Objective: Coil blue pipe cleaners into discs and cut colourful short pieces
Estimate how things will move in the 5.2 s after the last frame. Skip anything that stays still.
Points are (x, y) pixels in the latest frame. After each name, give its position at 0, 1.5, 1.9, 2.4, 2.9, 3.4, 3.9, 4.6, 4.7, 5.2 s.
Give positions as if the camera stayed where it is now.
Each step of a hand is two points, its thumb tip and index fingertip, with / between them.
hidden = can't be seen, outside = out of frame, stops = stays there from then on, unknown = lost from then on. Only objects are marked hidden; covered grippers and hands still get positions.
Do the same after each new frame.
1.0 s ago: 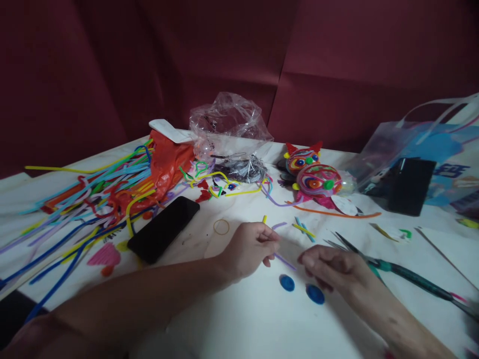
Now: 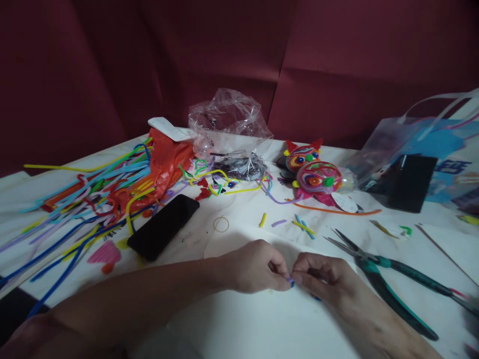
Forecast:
short purple pipe cleaner piece: (290, 280) (280, 262) (271, 246) (271, 246) (272, 248) (271, 248) (269, 241) (269, 242) (271, 243) (279, 261)
short yellow pipe cleaner piece: (303, 227) (303, 227) (303, 227) (303, 229) (297, 231) (297, 231) (297, 233) (295, 236) stops
left hand: (292, 289)/(286, 288) (279, 269)/(278, 267) (267, 254)/(268, 253) (267, 254)/(268, 253) (266, 255)/(268, 254) (265, 255)/(267, 254) (265, 248)/(266, 247) (264, 247)/(266, 248) (265, 249)/(266, 249) (269, 262)/(273, 263)
right hand: (290, 273)/(297, 285) (304, 250)/(304, 258) (321, 244)/(318, 243) (318, 242)/(315, 236) (316, 237)/(314, 239) (315, 243)/(314, 245) (311, 242)/(308, 244) (317, 238)/(313, 237) (313, 239)/(309, 237) (290, 260)/(285, 265)

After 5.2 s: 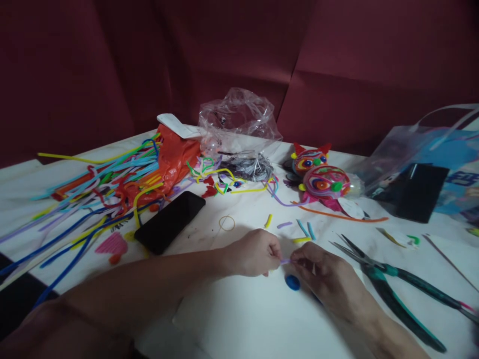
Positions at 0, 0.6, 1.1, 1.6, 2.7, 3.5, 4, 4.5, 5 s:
short purple pipe cleaner piece: (285, 262) (285, 265) (285, 264) (288, 271) (285, 266) hidden hidden hidden (246, 229)
blue coiled disc: (293, 282) (293, 282) (293, 282) (293, 282) (289, 277) hidden hidden (250, 231) (267, 263)
white paper sheet: (273, 304) (273, 304) (273, 304) (273, 304) (273, 304) (281, 307) (284, 321) stops
green-handled pliers: (376, 268) (376, 268) (376, 268) (376, 268) (376, 268) (376, 268) (376, 268) (378, 262) (369, 258)
left hand: (276, 262)/(279, 263) (277, 268)/(280, 268) (283, 271)/(282, 268) (288, 280)/(288, 284) (269, 263)/(274, 263) (253, 243)/(251, 242) (250, 237)/(251, 239) (250, 233)/(258, 231) (270, 262)/(268, 260)
right hand: (296, 261)/(291, 266) (298, 264)/(295, 273) (299, 266)/(297, 277) (301, 269)/(298, 279) (297, 279)/(283, 274) outside/(292, 313) unknown

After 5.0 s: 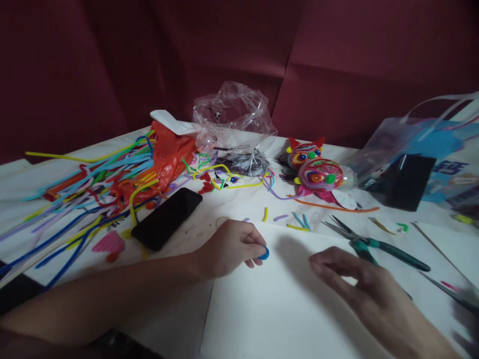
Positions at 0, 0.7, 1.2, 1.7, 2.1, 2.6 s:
blue coiled disc: (263, 253) (276, 276) (277, 274) (273, 265) (271, 263) (263, 259)
left hand: (266, 252)/(265, 251) (281, 274)/(273, 270) (282, 268)/(272, 270) (273, 255)/(267, 262) (249, 295)/(243, 293) (260, 260)/(254, 268)
right hand: (313, 265)/(310, 269) (276, 280)/(267, 295) (274, 273)/(275, 294) (275, 261)/(281, 283) (273, 260)/(279, 277) (266, 256)/(270, 274)

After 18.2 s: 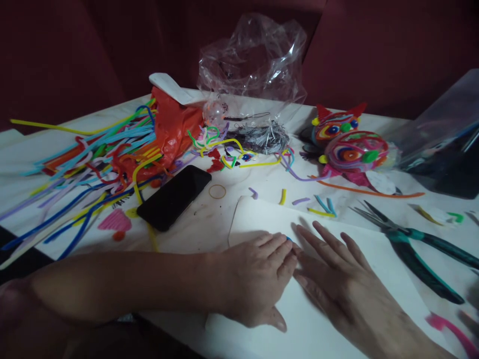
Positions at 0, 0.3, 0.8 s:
left hand: (292, 334)/(297, 258) (287, 330)/(296, 258) (292, 321)/(299, 255)

